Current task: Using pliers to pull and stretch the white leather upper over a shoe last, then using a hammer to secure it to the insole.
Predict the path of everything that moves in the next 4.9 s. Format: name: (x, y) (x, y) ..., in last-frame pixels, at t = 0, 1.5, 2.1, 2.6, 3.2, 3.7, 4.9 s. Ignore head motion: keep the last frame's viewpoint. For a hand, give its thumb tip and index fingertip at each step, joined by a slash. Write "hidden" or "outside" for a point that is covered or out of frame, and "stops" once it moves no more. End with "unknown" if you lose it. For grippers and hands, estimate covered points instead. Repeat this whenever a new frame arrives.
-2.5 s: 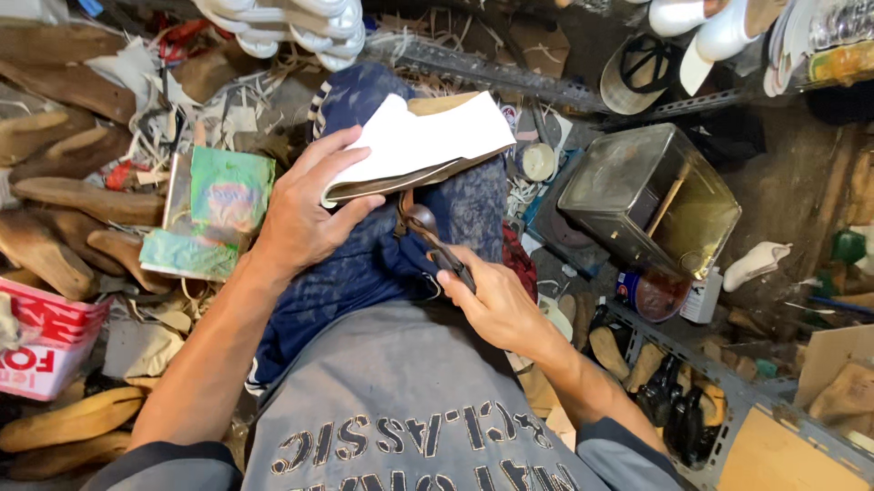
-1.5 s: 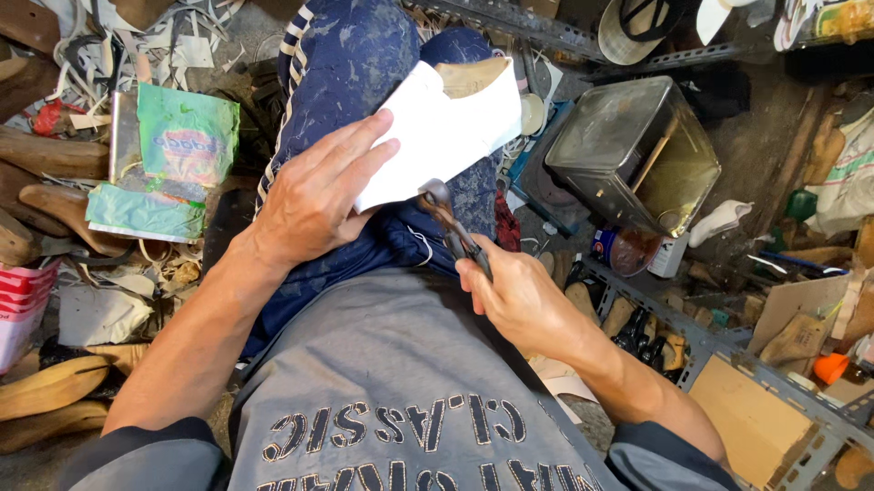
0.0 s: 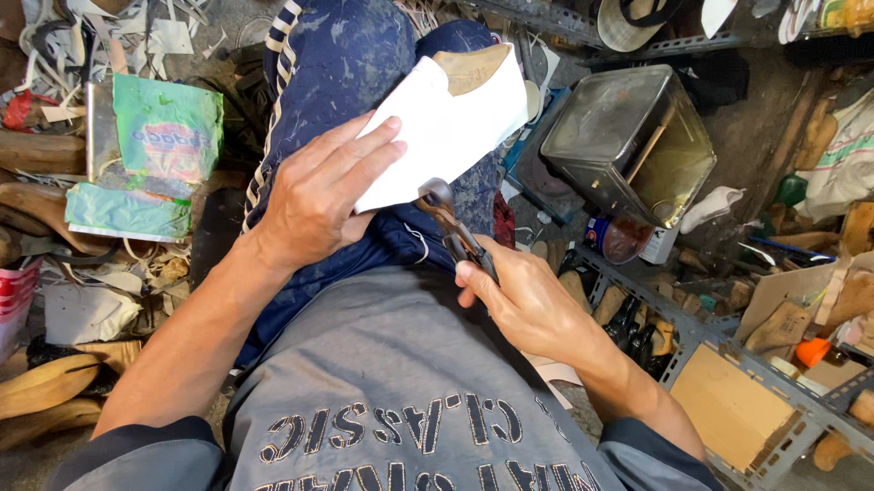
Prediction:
white leather shoe on wooden last: (440, 125) (446, 86) (446, 83) (438, 85) (362, 84) (399, 122) (406, 94)
metal pincer pliers: (457, 232) (431, 181) (450, 148) (433, 134) (490, 197) (494, 176) (494, 192)
left hand: (392, 188)/(406, 154) (398, 170)/(393, 76) (402, 108)/(402, 59) (388, 123)/(397, 61) (484, 117)/(482, 68) (450, 157)/(454, 85) (457, 126)/(465, 73)
right hand: (465, 269)/(449, 251) (440, 199)/(438, 206) (454, 201)/(468, 151) (453, 183)/(460, 150) (480, 223)/(485, 197) (498, 210)/(495, 175) (498, 217)/(488, 210)

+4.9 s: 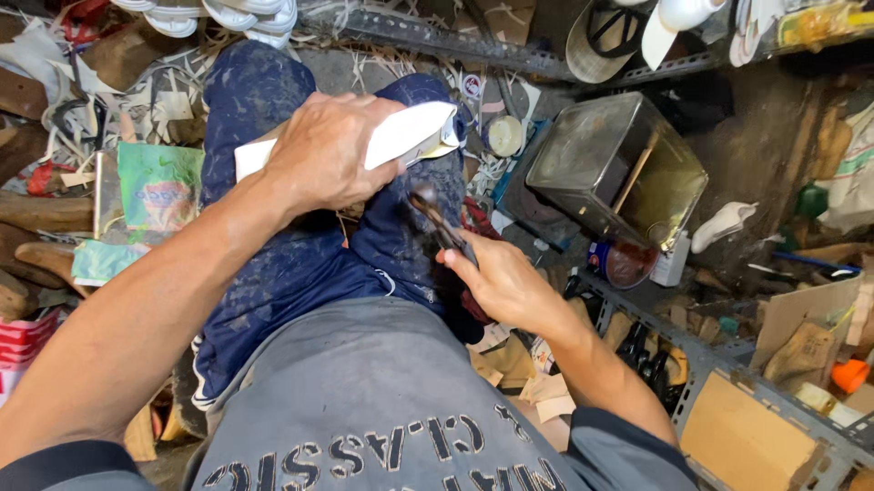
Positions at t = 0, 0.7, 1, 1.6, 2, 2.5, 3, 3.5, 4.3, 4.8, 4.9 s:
white leather shoe on wooden last: (348, 147) (354, 183) (355, 156) (348, 159) (340, 152) (343, 172) (348, 141) (353, 138) (353, 154) stops
metal pincer pliers: (444, 229) (479, 225) (473, 189) (470, 181) (447, 214) (443, 214) (435, 174) (434, 168) (435, 202) (444, 220) (448, 203)
left hand: (399, 172)/(403, 123) (401, 192)/(422, 156) (405, 191)/(419, 132) (399, 183)/(401, 124) (398, 175)/(400, 120) (391, 191)/(403, 142) (399, 162)/(394, 117) (399, 154)/(403, 102) (395, 200)/(418, 133) (410, 148)/(394, 120) (406, 149)/(395, 120)
right hand: (447, 254)/(443, 246) (485, 253)/(483, 251) (476, 223)/(471, 219) (468, 211)/(468, 227) (453, 245)/(442, 225) (447, 248)/(450, 265) (442, 209)/(440, 211) (460, 214)/(436, 191) (441, 227)/(450, 229) (444, 248)/(446, 228) (446, 243)/(455, 188)

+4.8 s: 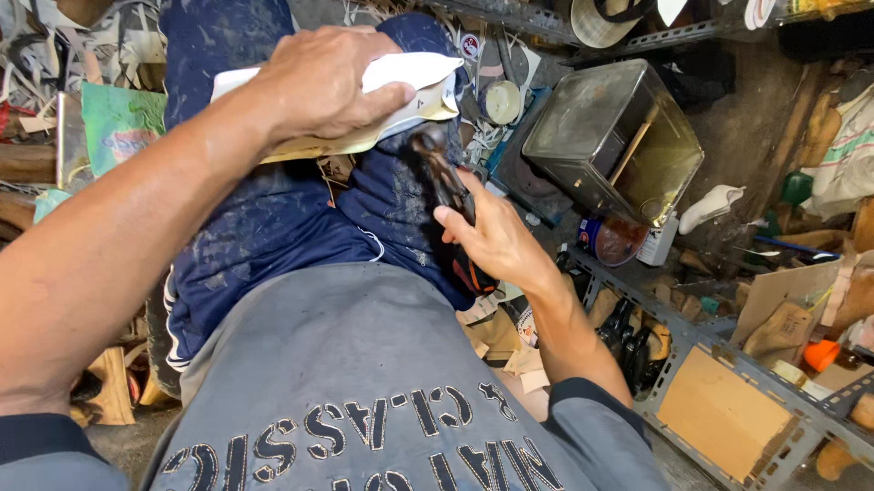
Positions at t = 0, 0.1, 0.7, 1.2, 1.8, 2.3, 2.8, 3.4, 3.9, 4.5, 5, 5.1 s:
white leather shoe on wooden last: (341, 106) (348, 110) (353, 110) (389, 176) (282, 112) (328, 136) (326, 137) (328, 139) (333, 153) (324, 135) (326, 132) (337, 161)
metal pincer pliers: (444, 180) (450, 161) (422, 128) (485, 159) (454, 215) (462, 191) (463, 191) (466, 193) (465, 192) (462, 193) (465, 191) (461, 197)
left hand: (411, 99)/(394, 70) (407, 100)/(395, 71) (394, 132)/(414, 86) (351, 269)/(342, 233) (180, 61)/(275, 13) (247, 85)/(343, 80) (240, 87)/(341, 76) (238, 82)/(342, 75) (246, 89)/(357, 82) (242, 80)/(339, 70) (269, 88)/(344, 86) (281, 119)/(356, 125)
right hand: (444, 209)/(445, 191) (446, 203)/(458, 145) (439, 181)/(438, 122) (464, 167)/(461, 163) (440, 231)/(424, 230) (456, 199)/(440, 203) stops

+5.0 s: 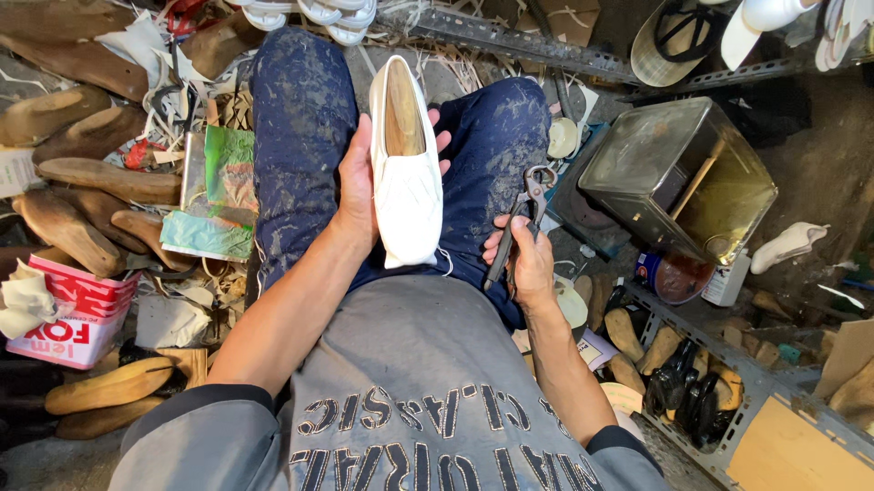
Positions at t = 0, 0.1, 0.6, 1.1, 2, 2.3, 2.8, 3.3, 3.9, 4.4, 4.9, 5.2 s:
white leather shoe on wooden last: (406, 164) (414, 188) (444, 164) (479, 168) (435, 138) (431, 145) (429, 150) (421, 177) (417, 151) (423, 160) (424, 148) (425, 141)
metal pincer pliers: (523, 218) (520, 224) (506, 221) (540, 236) (522, 161) (552, 174) (516, 199) (536, 217) (531, 187) (527, 198) (514, 187) (513, 180)
left hand: (365, 128)/(424, 124) (372, 153)/(432, 158) (448, 127)/(409, 113) (485, 186)/(474, 121) (478, 137)/(466, 120) (478, 151)/(468, 129) (481, 162)/(477, 126) (491, 200)/(494, 154) (472, 178)/(484, 136) (476, 184)/(487, 141) (476, 172)/(500, 122) (472, 162)/(499, 120)
right hand: (517, 227)/(499, 230) (514, 228)/(496, 230) (498, 233)/(481, 237) (527, 259)/(519, 258) (539, 188)/(484, 188) (566, 200)/(547, 218) (522, 233)/(520, 197) (541, 253)/(531, 230) (531, 220)/(530, 233) (546, 242)/(541, 195) (520, 227)/(517, 221) (514, 212)/(509, 196)

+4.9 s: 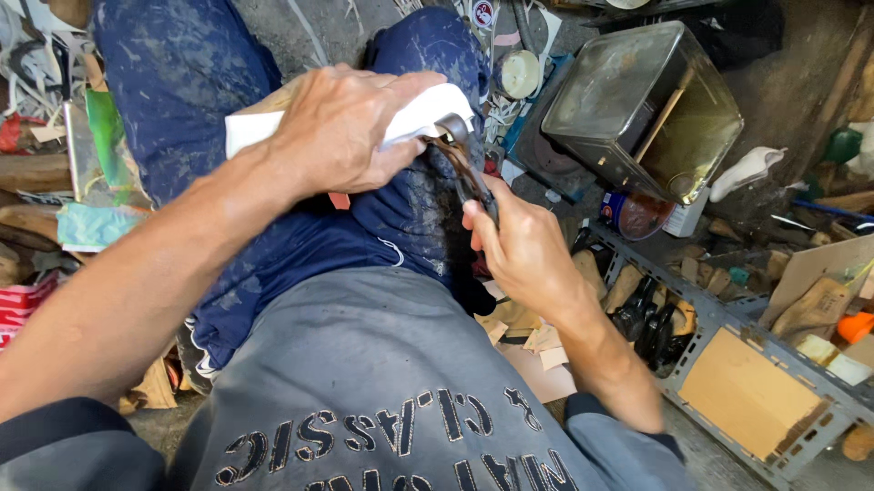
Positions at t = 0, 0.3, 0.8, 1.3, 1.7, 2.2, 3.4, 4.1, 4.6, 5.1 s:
white leather shoe on wooden last: (350, 125) (350, 117) (370, 122) (366, 138) (355, 135) (357, 142) (347, 159) (321, 132) (324, 126) (342, 157)
metal pincer pliers: (464, 166) (463, 157) (467, 157) (462, 191) (457, 186) (477, 159) (517, 204) (480, 187) (484, 185) (484, 195)
left hand: (418, 152)/(442, 86) (412, 139)/(441, 82) (424, 133)/(454, 79) (426, 165)/(452, 105) (455, 139)/(443, 114) (430, 129)/(413, 106) (335, 206)/(323, 162) (226, 108)/(328, 91) (225, 106)/(321, 87) (285, 128)/(355, 126)
right hand: (474, 215)/(470, 206) (466, 196)/(460, 176) (469, 190)/(471, 164) (475, 221)/(470, 215) (469, 217)/(466, 208) (472, 209)/(490, 157) (507, 213)/(506, 193) (466, 202)/(467, 178) (472, 201)/(471, 178) (470, 210)/(468, 184)

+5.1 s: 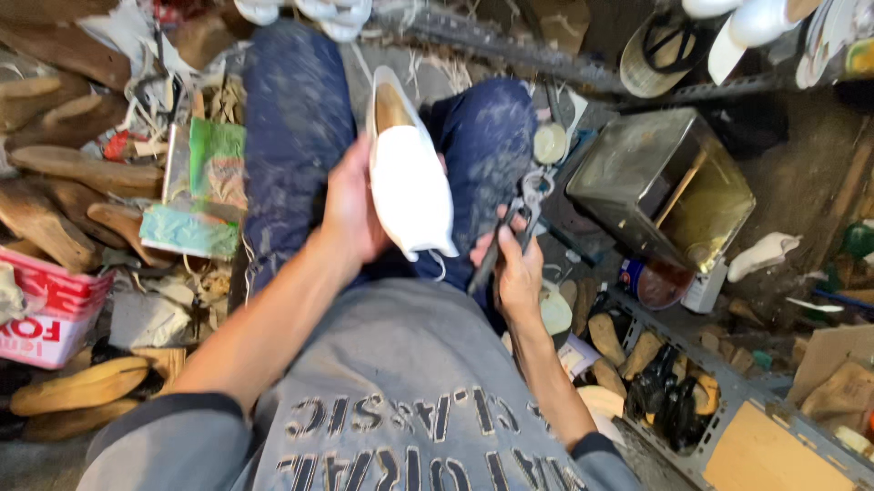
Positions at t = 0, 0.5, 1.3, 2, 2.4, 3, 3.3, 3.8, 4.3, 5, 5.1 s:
white leather shoe on wooden last: (407, 170) (472, 136) (425, 147) (432, 134) (454, 127) (431, 146) (425, 147) (428, 132) (424, 150) stops
metal pincer pliers: (518, 222) (530, 222) (513, 188) (490, 191) (477, 200) (513, 187) (514, 186) (524, 187) (527, 180) (509, 221) (512, 215)
left hand: (369, 141)/(420, 148) (464, 179)/(449, 106) (454, 171)/(477, 117) (476, 120)/(468, 82) (482, 87)/(480, 92) (463, 166)/(481, 118) (467, 171)/(481, 118) (464, 152)/(467, 116) (476, 168)/(482, 126) (470, 162)/(485, 116) (470, 162)/(484, 118)
right hand: (505, 233)/(504, 213) (523, 244)/(507, 233) (529, 219)/(536, 210) (476, 219)/(458, 228) (466, 225)/(446, 227) (553, 231)/(540, 191) (558, 229)/(550, 222) (544, 234)/(542, 205) (571, 218)/(559, 219) (518, 247)/(515, 232) (521, 247)/(516, 235)

